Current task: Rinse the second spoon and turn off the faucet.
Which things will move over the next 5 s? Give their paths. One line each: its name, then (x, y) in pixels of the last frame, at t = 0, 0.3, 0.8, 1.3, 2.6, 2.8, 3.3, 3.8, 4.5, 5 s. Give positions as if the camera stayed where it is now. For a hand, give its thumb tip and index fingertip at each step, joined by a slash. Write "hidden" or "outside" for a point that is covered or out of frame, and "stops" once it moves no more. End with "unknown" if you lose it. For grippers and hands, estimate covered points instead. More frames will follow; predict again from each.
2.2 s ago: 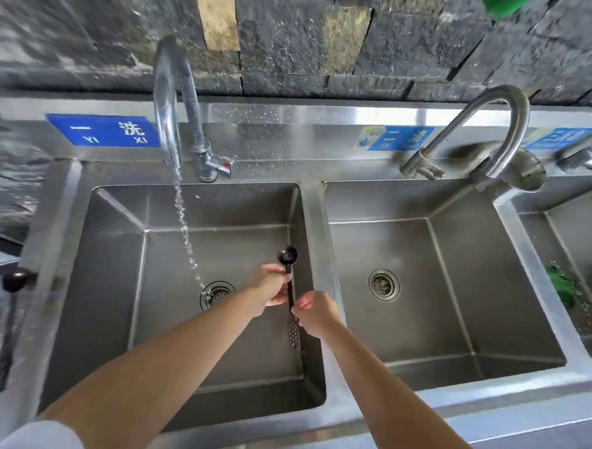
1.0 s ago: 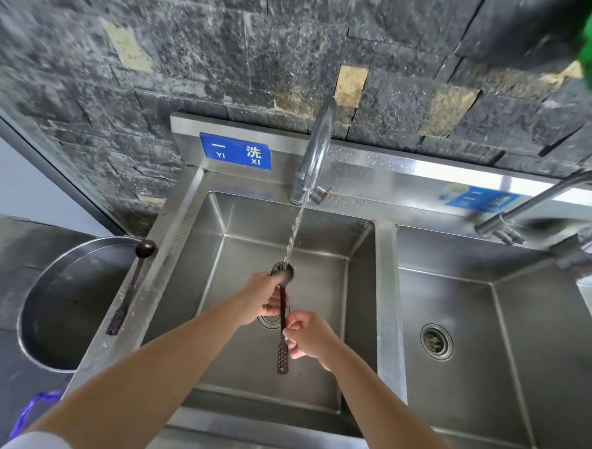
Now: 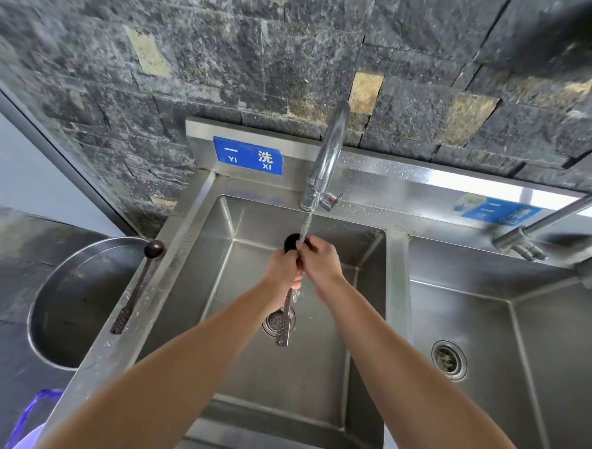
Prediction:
dark brown long-handled spoon: (289, 292) (299, 293) (291, 292) (305, 276) (352, 240) (336, 204) (347, 200) (363, 202) (360, 217) (355, 204)
left hand: (296, 253)/(298, 262) (301, 244)/(308, 261) (299, 252)/(307, 253) (294, 233)/(303, 234) (300, 230)/(314, 229) (298, 234)/(307, 227) (304, 231)/(319, 221) (323, 217)/(332, 215) (313, 216)/(328, 213) (306, 226)/(324, 221)
right hand: (298, 242)/(293, 249) (306, 237)/(304, 248) (308, 235)/(302, 242) (304, 240)/(291, 271) (319, 226)/(344, 253) (332, 225)/(338, 216) (339, 199)/(332, 211) (350, 202)/(346, 207) (349, 216)/(342, 222) (343, 207)/(337, 220)

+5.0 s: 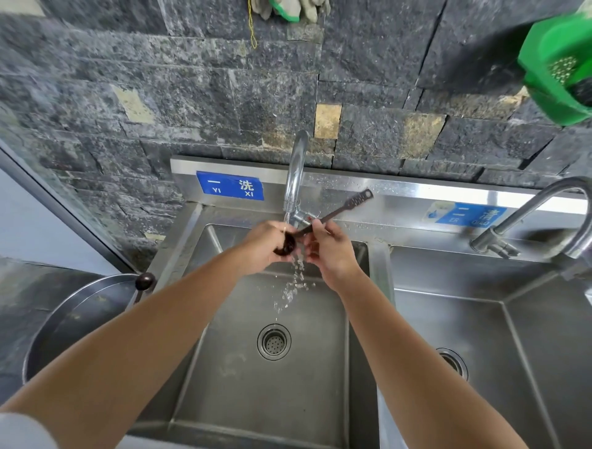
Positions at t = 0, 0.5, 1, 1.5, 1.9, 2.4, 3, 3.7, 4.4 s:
dark brown long-handled spoon: (324, 219) (312, 215) (294, 223) (273, 261) (296, 242) (270, 266) (283, 257) (277, 238) (322, 272)
left hand: (282, 245)/(298, 238) (291, 227)/(305, 239) (274, 232)/(290, 240) (263, 249)/(279, 250) (278, 256)/(294, 271) (262, 274)/(275, 286) (269, 279)/(286, 293) (239, 238)/(243, 249) (288, 219)/(297, 221)
right hand: (313, 223)/(308, 236) (311, 226)/(299, 229) (297, 227)/(285, 241) (276, 241)/(263, 250) (303, 219)/(296, 220) (270, 238)/(272, 239) (291, 227)/(287, 225) (319, 224)/(318, 227) (349, 297)/(341, 309)

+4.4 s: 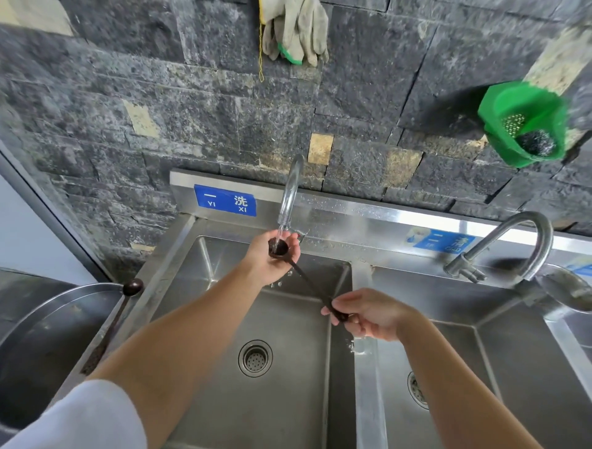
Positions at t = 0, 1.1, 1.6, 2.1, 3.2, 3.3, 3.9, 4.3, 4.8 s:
dark brown long-handled spoon: (309, 281) (305, 290) (292, 294) (293, 303) (295, 298) (302, 294) (297, 310) (295, 308) (287, 307)
left hand: (281, 231)/(289, 234) (281, 237)/(286, 236) (273, 230)/(292, 232) (277, 253)/(284, 245) (270, 223)/(292, 242) (288, 232)/(302, 253) (277, 263)/(291, 263) (294, 280)/(316, 264) (284, 266)/(310, 266)
right hand: (333, 306)/(326, 317) (315, 300)/(324, 321) (299, 316)/(294, 343) (314, 247)/(310, 258) (294, 271)/(283, 301) (298, 273)/(297, 300) (292, 297)/(293, 332) (295, 300)/(289, 302) (279, 295)/(282, 311)

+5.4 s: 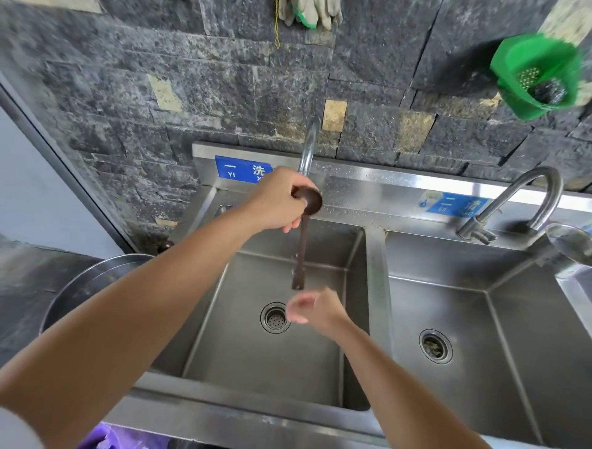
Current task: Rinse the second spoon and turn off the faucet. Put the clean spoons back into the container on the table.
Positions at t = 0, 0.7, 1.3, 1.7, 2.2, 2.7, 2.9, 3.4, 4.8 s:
dark brown long-handled spoon: (303, 239) (233, 271) (170, 258) (164, 273) (161, 288) (169, 287) (182, 295) (233, 355) hidden
dark brown long-handled spoon: (166, 247) (166, 247) (166, 247) (148, 276) (151, 280) (150, 297) (158, 309) (200, 365) hidden
left hand: (292, 203)/(320, 199) (231, 241)/(232, 234) (128, 261)/(137, 257) (145, 283)/(143, 278) (151, 285)/(150, 283) (149, 304)/(151, 299) (158, 318)/(161, 308) (206, 376)/(203, 354) unknown
right hand: (290, 309)/(288, 311) (226, 297)/(225, 290) (154, 271)/(160, 268) (151, 284)/(157, 282) (147, 299)/(154, 298) (154, 299)/(164, 296) (167, 310)/(177, 306) (222, 379)/(226, 370) unknown

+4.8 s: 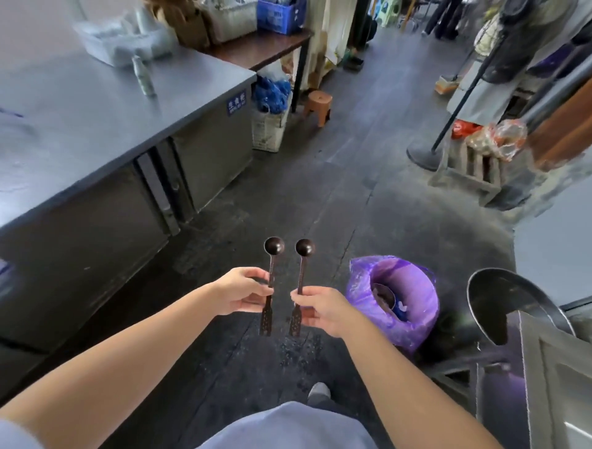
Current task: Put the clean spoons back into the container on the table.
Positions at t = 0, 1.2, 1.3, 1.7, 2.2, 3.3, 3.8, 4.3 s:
dark brown long-handled spoon: (300, 287) (128, 208) (122, 204) (98, 175) (43, 135) outside outside outside
dark brown long-handled spoon: (270, 285) (102, 221) (99, 215) (77, 187) (25, 148) outside outside outside
left hand: (272, 295)/(270, 283) (107, 222)/(102, 216) (104, 216)/(98, 210) (82, 187)/(77, 183) (26, 146)/(25, 146) outside outside outside
right hand: (290, 299)/(289, 295) (124, 218)/(124, 216) (120, 214)/(119, 213) (99, 185)/(96, 185) (40, 142)/(40, 144) outside/(1, 112) outside outside

